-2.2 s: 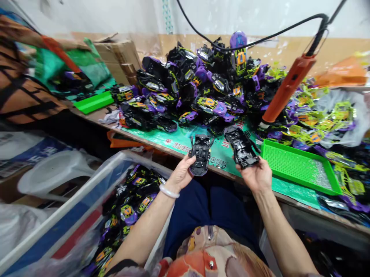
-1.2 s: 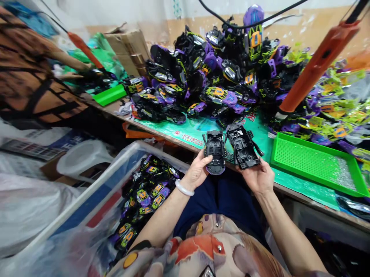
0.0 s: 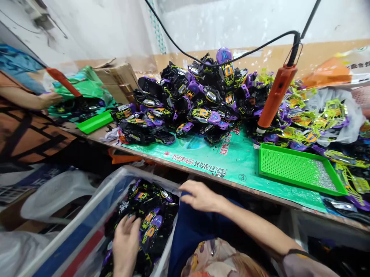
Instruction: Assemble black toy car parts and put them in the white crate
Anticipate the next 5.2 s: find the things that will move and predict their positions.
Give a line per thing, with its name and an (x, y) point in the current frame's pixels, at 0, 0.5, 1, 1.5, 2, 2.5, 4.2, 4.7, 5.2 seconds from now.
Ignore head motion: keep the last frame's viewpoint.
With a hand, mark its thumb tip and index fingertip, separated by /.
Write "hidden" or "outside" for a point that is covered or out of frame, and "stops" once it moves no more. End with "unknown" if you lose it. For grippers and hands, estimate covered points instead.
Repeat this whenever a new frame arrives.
black and purple toy car body: (206, 116) (207, 116) (208, 117) (193, 121) (186, 129) (190, 140) hidden hidden hidden
black and purple toy car body: hidden hidden hidden (226, 129) (227, 136) (231, 144) hidden hidden hidden
black and purple toy car body: hidden hidden hidden hidden hidden hidden (194, 128) (194, 123) (207, 127)
left hand: (139, 218)/(129, 215) (201, 129)/(204, 117) (203, 124)/(208, 111) (199, 128)/(193, 120) (182, 128)/(184, 127) (184, 135)/(190, 133) unknown
right hand: (181, 199)/(177, 194) (229, 119)/(229, 114) (230, 120)/(227, 119) (233, 138)/(229, 137) (232, 147)/(231, 147) (234, 157)/(233, 157) (169, 192)/(164, 188) (196, 134)/(191, 123) (216, 128)/(212, 127)

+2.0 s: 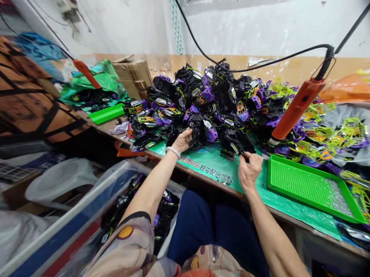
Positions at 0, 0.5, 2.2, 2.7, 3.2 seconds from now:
black and purple toy car body: (197, 131) (200, 143) hidden hidden hidden
black and purple toy car body: (239, 143) (243, 152) hidden hidden hidden
black and purple toy car body: hidden hidden (205, 131) (205, 126) (219, 132)
left hand: (193, 130)/(195, 129) (194, 137)/(201, 136) unknown
right hand: (244, 155)/(242, 156) (244, 166)/(243, 166) (173, 193)/(169, 188) (206, 137)/(202, 126) (228, 134)/(224, 132)

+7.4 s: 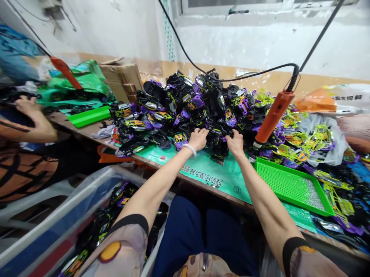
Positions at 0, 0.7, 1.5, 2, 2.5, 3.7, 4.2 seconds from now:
black and purple toy car body: (212, 139) (206, 140) (179, 191) hidden hidden hidden hidden
black and purple toy car body: (223, 146) (223, 145) hidden hidden (108, 273) hidden hidden
black and purple toy car body: hidden hidden hidden hidden hidden (197, 148) (200, 157)
black and purple toy car body: hidden hidden hidden hidden hidden (224, 158) (225, 167)
left hand: (205, 140)/(210, 134) (201, 137)/(201, 134) (170, 188)/(172, 189) unknown

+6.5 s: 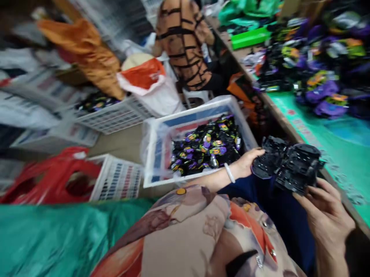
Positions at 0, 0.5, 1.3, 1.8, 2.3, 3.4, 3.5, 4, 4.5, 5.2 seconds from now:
black and purple toy car body: (269, 158) (189, 160) hidden hidden hidden hidden hidden hidden hidden hidden
black and purple toy car body: (237, 159) (198, 154) hidden hidden hidden hidden hidden hidden hidden hidden
black and purple toy car body: (332, 105) (332, 105) (332, 105) (334, 79) (346, 126) (328, 146) (320, 146) (260, 136) (203, 157) hidden
black and purple toy car body: outside outside outside outside outside outside outside (294, 153) hidden hidden
black and purple toy car body: hidden hidden hidden hidden hidden (365, 103) (365, 103) (365, 103) (365, 103) (343, 108)
left hand: (264, 152)/(266, 153) (186, 155)/(188, 156) (284, 133)/(286, 131) (351, 115)/(353, 101) (331, 118)/(339, 120) (310, 150)/(321, 146) (305, 150)/(316, 144) (250, 141)/(256, 135) (204, 150)/(203, 149) (312, 91)/(315, 74)

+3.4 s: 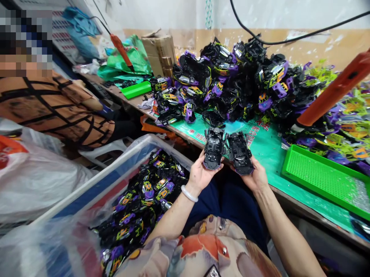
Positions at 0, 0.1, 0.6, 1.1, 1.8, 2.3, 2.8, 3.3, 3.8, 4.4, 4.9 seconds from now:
black and purple toy car body: (213, 148) (211, 150) (180, 162) (147, 217) hidden hidden hidden hidden hidden hidden hidden
black and purple toy car body: (239, 152) (236, 155) (197, 165) hidden hidden hidden hidden hidden hidden hidden hidden
black and purple toy car body: (189, 112) (189, 112) (189, 112) (189, 112) (187, 111) (183, 115) (191, 127) (194, 137) (193, 144) (165, 163) (144, 224)
black and purple toy car body: (213, 118) (213, 118) (213, 118) (213, 118) (213, 121) (212, 120) (226, 132) (226, 148) (224, 150) (189, 165) hidden
left hand: (207, 156)/(210, 150) (205, 157)/(208, 150) (174, 172)/(175, 164) (141, 209)/(141, 208) (194, 118)/(188, 109) (178, 120)/(176, 116) (184, 138)/(187, 130) (187, 149)/(191, 139) (183, 155)/(189, 146) (160, 175)/(164, 166) (142, 203)/(141, 204)
right hand: (248, 155)/(243, 153) (245, 156)/(239, 154) (203, 167)/(199, 165) unknown

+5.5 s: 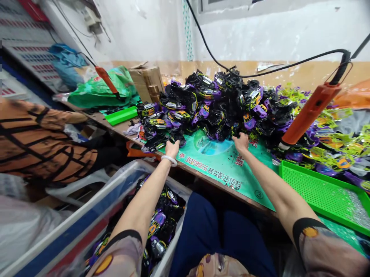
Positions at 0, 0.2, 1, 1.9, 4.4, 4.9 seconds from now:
black and purple toy car body: (175, 137) (176, 138) (202, 164) (199, 176) hidden hidden
black and purple toy car body: (236, 129) (234, 129) (229, 161) (230, 160) hidden hidden
left hand: (180, 141)/(175, 141) (183, 142)/(179, 141) (194, 175)/(192, 164) (193, 182)/(191, 174) unknown
right hand: (233, 137)/(237, 134) (230, 136)/(235, 133) (238, 173)/(232, 164) (238, 162)/(237, 159) (198, 176)/(195, 171) (214, 142)/(218, 139)

